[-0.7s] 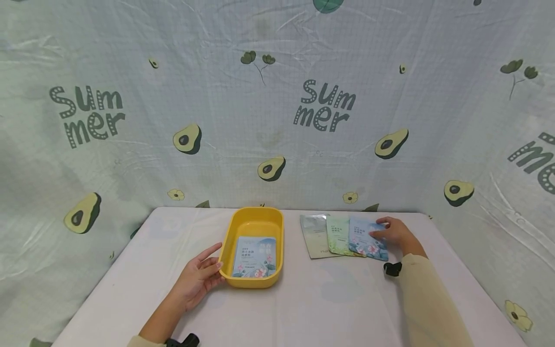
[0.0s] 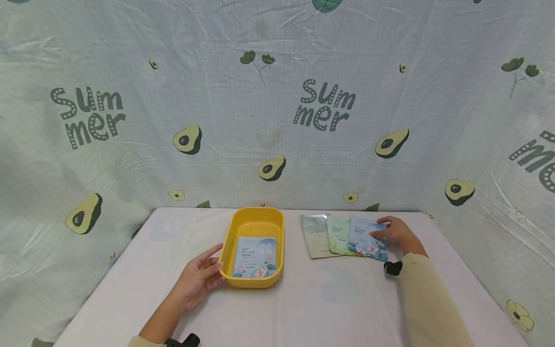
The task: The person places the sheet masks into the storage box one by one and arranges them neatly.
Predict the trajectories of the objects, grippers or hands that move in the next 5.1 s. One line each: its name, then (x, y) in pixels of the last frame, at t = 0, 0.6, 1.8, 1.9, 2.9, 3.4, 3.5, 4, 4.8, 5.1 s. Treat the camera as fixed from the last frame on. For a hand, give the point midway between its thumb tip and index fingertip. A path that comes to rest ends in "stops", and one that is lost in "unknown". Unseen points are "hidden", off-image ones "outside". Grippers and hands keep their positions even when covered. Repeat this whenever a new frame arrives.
blue floral sheet mask packet: (368, 239) (367, 239) (367, 239) (367, 239) (367, 240) (364, 243) (363, 243) (360, 248) (348, 256) (342, 261)
right hand: (372, 229) (372, 230) (374, 228) (375, 229) (376, 229) (372, 230) (371, 231) (367, 234) (355, 239) (348, 241)

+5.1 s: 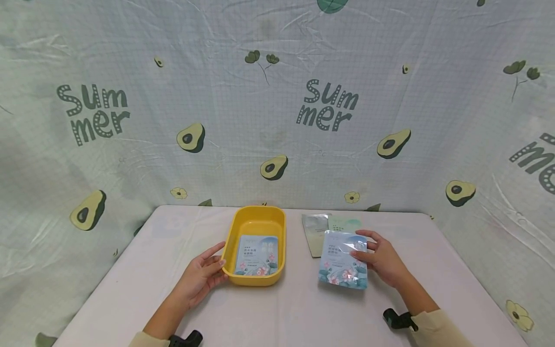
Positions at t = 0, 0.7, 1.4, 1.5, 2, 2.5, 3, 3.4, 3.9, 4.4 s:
blue floral sheet mask packet: (343, 259) (325, 262) (306, 254) (304, 254) (290, 250) (276, 248) (265, 248) (261, 250) stops
right hand: (350, 240) (330, 241) (313, 236) (311, 236) (297, 232) (283, 228) (273, 227) stops

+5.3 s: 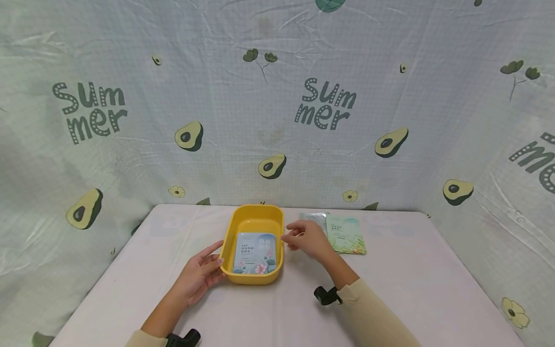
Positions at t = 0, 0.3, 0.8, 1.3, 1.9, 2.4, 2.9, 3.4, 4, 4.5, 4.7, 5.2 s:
right hand: (280, 233) (288, 234) (301, 234) (314, 233) (332, 224) (342, 220) (346, 216) (346, 216) (345, 218) (346, 222) stops

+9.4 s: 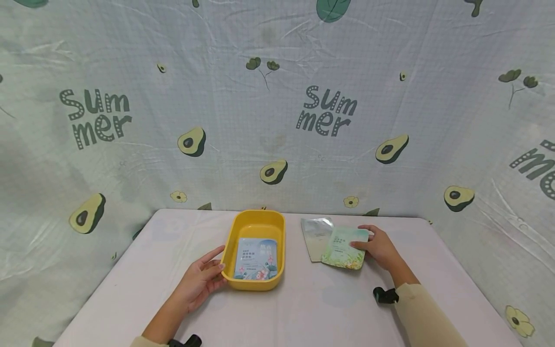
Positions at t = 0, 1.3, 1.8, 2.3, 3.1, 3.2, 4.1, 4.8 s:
green sheet mask packet: (345, 248) (335, 256) (328, 258) (315, 258) (295, 255) (292, 254) (272, 251) (264, 253)
right hand: (350, 236) (340, 239) (332, 240) (320, 240) (300, 237) (298, 237) (277, 232) (267, 232)

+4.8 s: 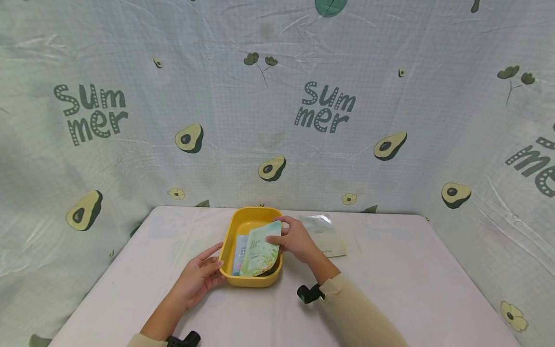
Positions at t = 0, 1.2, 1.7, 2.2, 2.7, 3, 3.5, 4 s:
right hand: (265, 229) (265, 233) (274, 234) (293, 228) (310, 223) (318, 220) stops

